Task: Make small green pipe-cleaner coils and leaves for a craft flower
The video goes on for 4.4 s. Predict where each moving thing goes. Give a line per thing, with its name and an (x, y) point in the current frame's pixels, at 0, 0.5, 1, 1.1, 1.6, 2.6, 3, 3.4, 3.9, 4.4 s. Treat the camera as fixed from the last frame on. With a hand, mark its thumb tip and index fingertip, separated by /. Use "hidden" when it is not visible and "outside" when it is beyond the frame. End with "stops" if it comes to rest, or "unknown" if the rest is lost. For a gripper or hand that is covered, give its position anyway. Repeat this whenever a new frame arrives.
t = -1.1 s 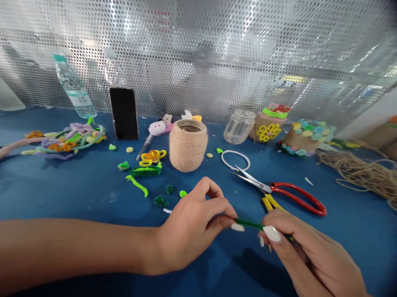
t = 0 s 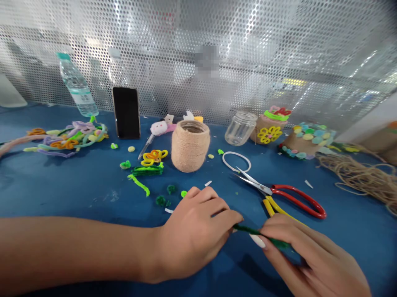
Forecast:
dark green pipe cleaner: (257, 234) (248, 227) (246, 225) (248, 230) (248, 227) (243, 226) (240, 217) (238, 234) (242, 225) (239, 218)
left hand: (228, 222)/(239, 223) (230, 222)/(234, 230) (240, 219)/(243, 224) (240, 218)/(245, 222) (233, 226)/(238, 226) (227, 218)/(234, 226) (231, 221)/(243, 215) (229, 225)/(235, 232) (229, 216)/(235, 226) (231, 211)/(245, 198)
right hand: (260, 236)/(258, 241) (262, 233)/(260, 239) (250, 232)/(253, 249) (251, 232)/(252, 249) (255, 230)/(248, 226) (258, 234)/(246, 234) (257, 227)/(246, 231) (256, 239)/(246, 248) (262, 235)/(247, 240) (255, 230)/(244, 233)

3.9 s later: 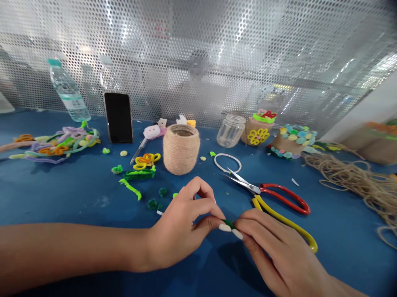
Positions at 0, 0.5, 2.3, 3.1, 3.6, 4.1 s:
dark green pipe cleaner: (230, 224) (227, 216) (149, 249) (146, 240) (146, 249) (144, 242)
left hand: (217, 215)/(223, 225) (218, 210)/(230, 197) (143, 254)/(152, 252) (144, 239)/(151, 240) (141, 243)/(142, 246) (98, 134)/(109, 136)

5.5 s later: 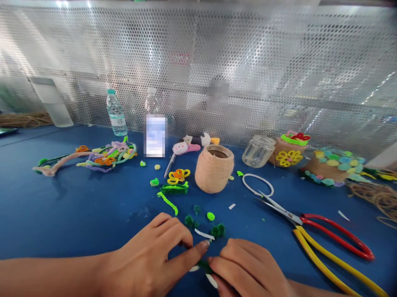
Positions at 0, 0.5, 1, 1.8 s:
left hand: (188, 259)/(207, 251) (191, 259)/(207, 257) (186, 248)/(198, 256) (193, 268)/(198, 268)

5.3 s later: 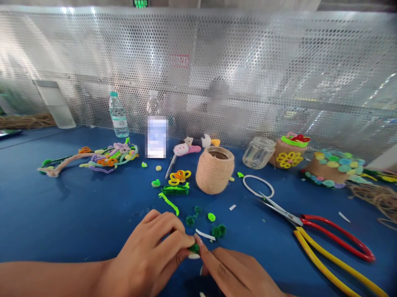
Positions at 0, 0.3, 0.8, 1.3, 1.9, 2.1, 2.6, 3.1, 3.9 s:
dark green pipe cleaner: (195, 248) (191, 237) (191, 235) (190, 235) (190, 244) (190, 245) (191, 246) (191, 230) (197, 236)
left hand: (187, 243)/(193, 249) (187, 233)/(200, 233) (186, 231)/(195, 238) (184, 229)/(193, 237) (183, 236)/(191, 251) (184, 237)/(193, 251) (185, 239)/(192, 255) (185, 227)/(198, 223) (188, 233)/(198, 235)

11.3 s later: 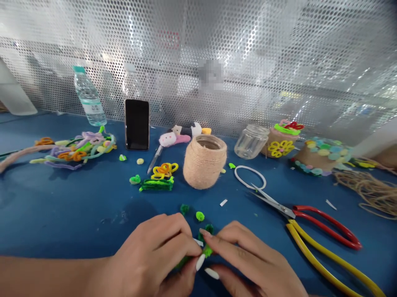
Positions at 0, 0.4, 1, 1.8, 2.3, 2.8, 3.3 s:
light green pipe cleaner: (207, 251) (207, 251) (210, 258) (207, 257) (206, 253) (206, 257) (207, 263)
left hand: (192, 250)/(200, 263) (195, 253)/(200, 268) (203, 257)/(199, 269) (202, 255)/(201, 261) (191, 254)/(191, 270) (197, 267)/(199, 277) (188, 267)/(201, 277)
right hand: (216, 260)/(197, 234) (215, 260)/(202, 254) (213, 257)/(207, 265) (217, 247)/(214, 263) (216, 256)/(207, 245) (214, 270)/(200, 266) (211, 267)/(203, 268)

